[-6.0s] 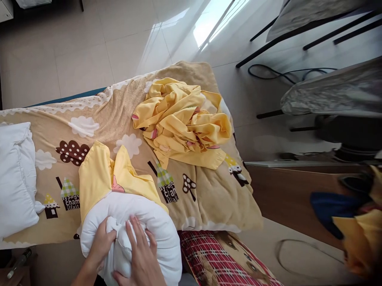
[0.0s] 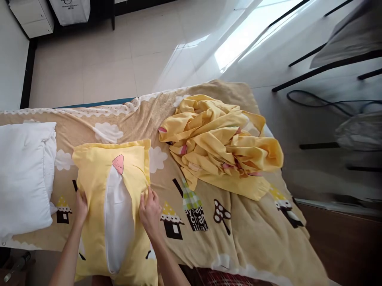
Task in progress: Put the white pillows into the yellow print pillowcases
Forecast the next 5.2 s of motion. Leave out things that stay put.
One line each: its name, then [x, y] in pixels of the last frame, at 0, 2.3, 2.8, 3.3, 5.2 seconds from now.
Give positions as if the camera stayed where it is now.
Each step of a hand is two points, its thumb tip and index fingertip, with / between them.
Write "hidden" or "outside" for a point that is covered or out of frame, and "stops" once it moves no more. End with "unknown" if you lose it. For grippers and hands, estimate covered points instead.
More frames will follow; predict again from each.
white pillow: [117, 216] hidden [133, 243] [126, 223] hidden
yellow pillowcase with carrot print: [113, 207] hidden [131, 207] [128, 202] [122, 205]

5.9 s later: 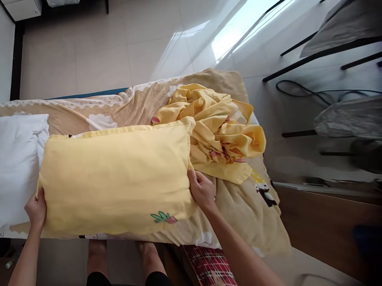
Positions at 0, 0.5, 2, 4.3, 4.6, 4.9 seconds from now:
yellow pillowcase with carrot print: [117, 180] [113, 174] [117, 185] [120, 177] [116, 172] [118, 189]
left hand: [42, 187]/[39, 201] [56, 197]/[56, 198] [65, 156]/[63, 159] [62, 203]/[65, 204] [58, 192]/[57, 190] [46, 213]/[46, 210]
right hand: [190, 169]/[190, 181] [170, 183]/[164, 188] [163, 145]/[166, 151] [173, 197]/[167, 197] [171, 176]/[168, 173] [183, 193]/[182, 190]

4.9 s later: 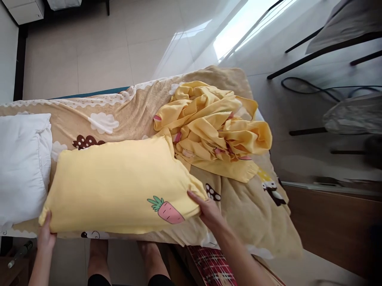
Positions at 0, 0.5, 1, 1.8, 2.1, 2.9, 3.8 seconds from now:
left hand: [48, 212]/[48, 209] [66, 206]/[60, 199] [109, 185]/[104, 175] [73, 196]/[68, 186] [102, 176]/[103, 166] [82, 169]/[77, 162] [64, 193]/[65, 194]
right hand: [186, 191]/[184, 189] [168, 190]/[173, 179] [128, 184]/[128, 173] [155, 176]/[158, 166] [121, 175]/[121, 164] [156, 158]/[157, 152] [164, 180]/[160, 179]

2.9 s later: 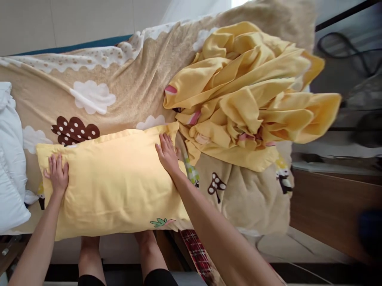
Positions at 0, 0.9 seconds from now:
left hand: [64, 166]/[57, 157] [43, 198]/[48, 195]
right hand: [159, 147]/[160, 138] [171, 177]/[163, 172]

